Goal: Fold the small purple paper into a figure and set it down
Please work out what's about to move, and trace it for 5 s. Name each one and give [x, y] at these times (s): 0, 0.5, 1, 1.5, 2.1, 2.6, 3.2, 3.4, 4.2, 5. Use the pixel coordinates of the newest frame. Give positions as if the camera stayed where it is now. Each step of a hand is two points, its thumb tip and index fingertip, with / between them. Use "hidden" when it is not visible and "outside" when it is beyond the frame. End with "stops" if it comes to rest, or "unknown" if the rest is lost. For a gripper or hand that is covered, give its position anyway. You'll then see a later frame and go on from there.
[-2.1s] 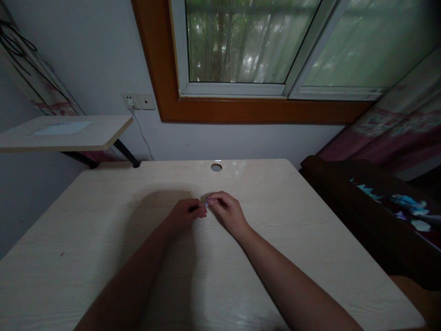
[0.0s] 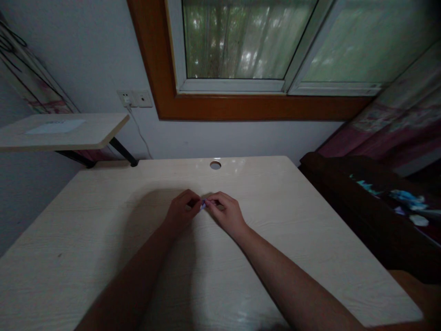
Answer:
left hand: [202, 202]/[199, 205] [201, 201]/[199, 203] [202, 203]/[203, 200] [200, 203]/[204, 198] [202, 206]/[205, 203] [202, 208]/[209, 207] [202, 208]/[205, 206] stops
right hand: [207, 203]/[206, 203] [207, 203]/[206, 203] [206, 203]/[207, 202] [209, 201]/[210, 202] [209, 200]/[209, 202] [209, 201]/[209, 203] [209, 201]/[210, 202] [211, 200]/[210, 194] [208, 210]/[208, 208] [207, 207]/[207, 208]

